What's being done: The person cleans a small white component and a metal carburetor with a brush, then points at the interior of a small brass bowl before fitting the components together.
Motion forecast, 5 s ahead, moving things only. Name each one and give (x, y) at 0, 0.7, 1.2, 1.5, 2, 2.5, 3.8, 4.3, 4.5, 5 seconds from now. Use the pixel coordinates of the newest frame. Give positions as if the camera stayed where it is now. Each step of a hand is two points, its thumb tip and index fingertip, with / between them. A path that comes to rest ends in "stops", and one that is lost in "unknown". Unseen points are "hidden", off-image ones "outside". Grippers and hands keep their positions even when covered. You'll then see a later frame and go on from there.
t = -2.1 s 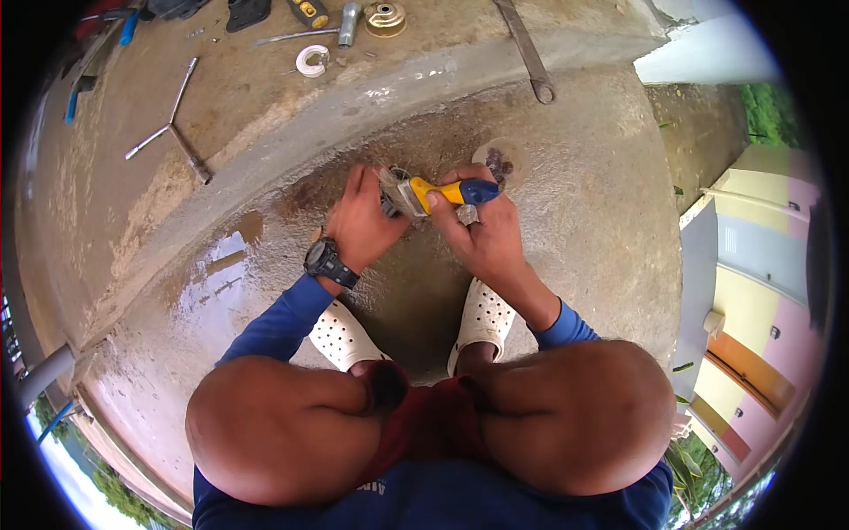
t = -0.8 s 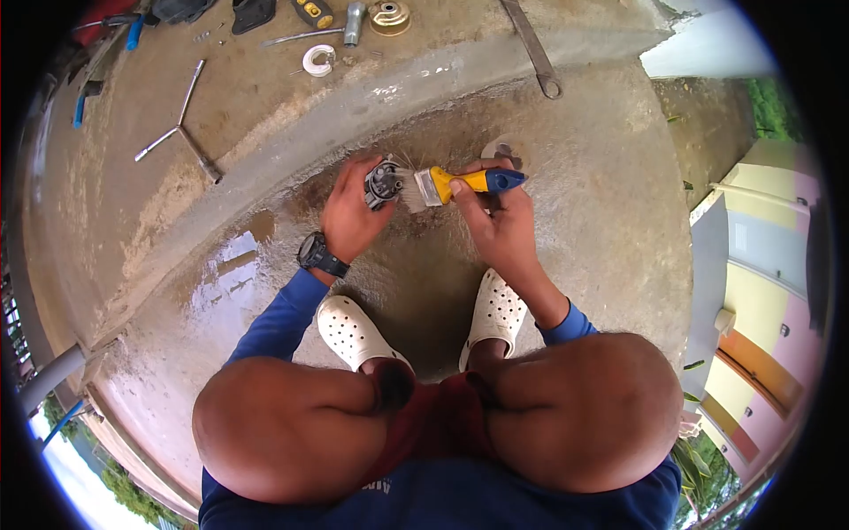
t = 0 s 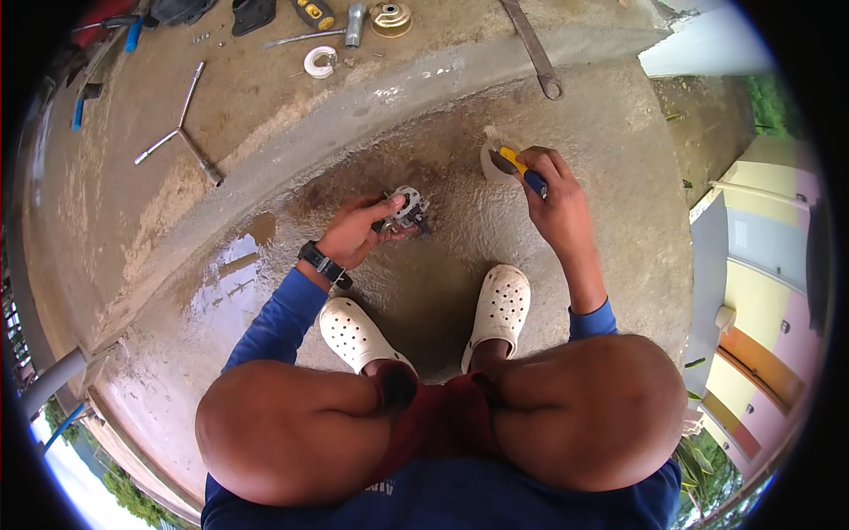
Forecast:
metal carburetor: (405, 209) (414, 210) (448, 198) (413, 195) (279, 133) hidden (177, 18) (192, 18) (190, 19) (184, 18)
yellow and blue paintbrush: (515, 164) (517, 175) (518, 182) stops
small brass bowl: (391, 19) (391, 19) (391, 19) (391, 19) (391, 19) (391, 19) (393, 18) outside outside outside
left hand: (397, 196)/(406, 192) (388, 189)/(422, 191) (378, 158)/(439, 171) (351, 137)/(435, 140) (245, 132)/(305, 101) unknown
right hand: (525, 174)/(523, 156) (513, 207)/(504, 157) (426, 231)/(449, 155) (408, 230)/(410, 161) (253, 190)/(251, 109) unknown

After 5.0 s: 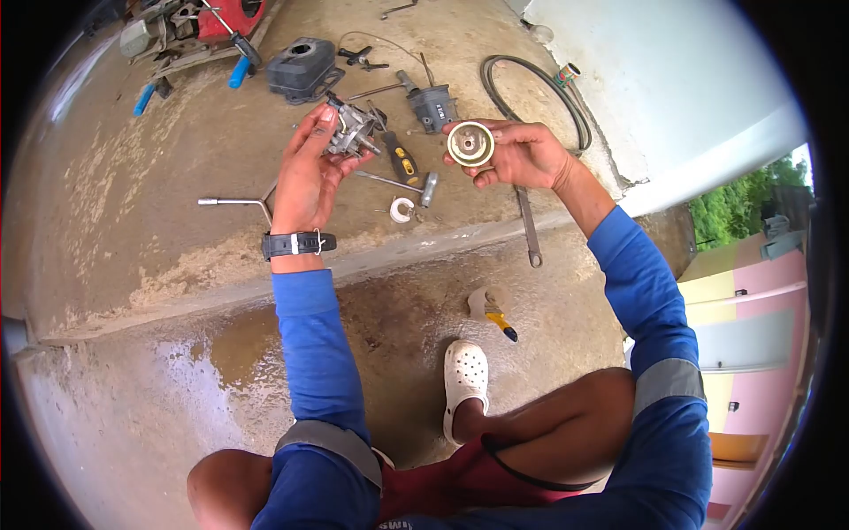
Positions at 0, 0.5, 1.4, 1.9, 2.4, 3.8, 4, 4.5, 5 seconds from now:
metal carburetor: (352, 129) (323, 104) (304, 103) (284, 96) (279, 91) (287, 98) (284, 110) (272, 104) (268, 106)
small brass bowl: (470, 143) (433, 127) (347, 144) (336, 156) (336, 153) (337, 150) (330, 159) (321, 170) (315, 173)
left hand: (326, 113)/(340, 100) (287, 99)/(332, 89) (258, 114)/(308, 94) (235, 121)/(307, 91) (237, 114)/(286, 95) (243, 111)/(290, 90) (238, 114)/(306, 95) (217, 122)/(300, 85) (215, 125)/(294, 88)
right hand: (492, 127)/(446, 128) (458, 125)/(420, 114) (385, 165)/(361, 109) (371, 211)/(322, 167) (391, 188)/(337, 150) (364, 179)/(366, 165) (360, 198)/(329, 170) (373, 206)/(346, 169) (345, 226)/(323, 179)

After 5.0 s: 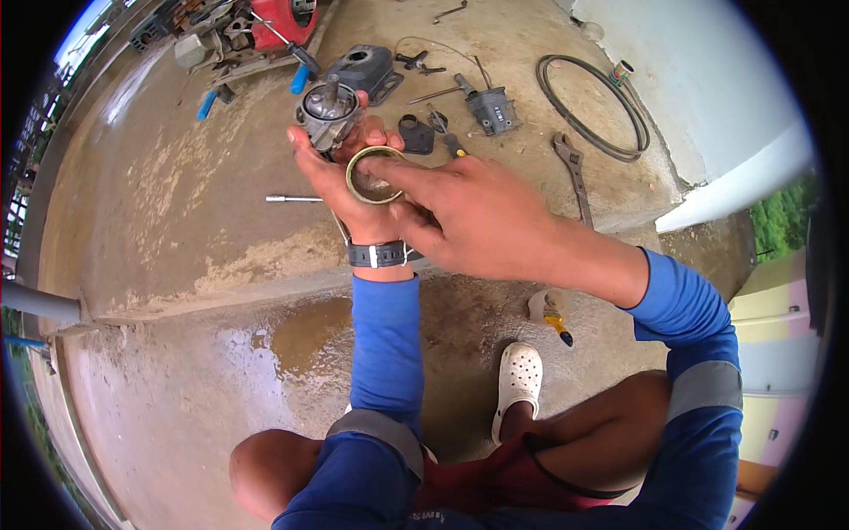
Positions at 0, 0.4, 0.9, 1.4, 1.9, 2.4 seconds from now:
metal carburetor: (329, 113) (323, 111) (323, 110) (306, 109) (323, 124) (332, 120)
left hand: (280, 131)/(352, 96) (273, 132)/(345, 90) (277, 133)/(364, 91) (269, 132)/(344, 94) (286, 134)/(332, 110) (295, 124)/(361, 109)
right hand: (402, 223)/(383, 179) (410, 224)/(392, 184) (442, 216)/(401, 180) (448, 232)/(406, 186) (442, 189)/(390, 166) (419, 217)/(388, 190)

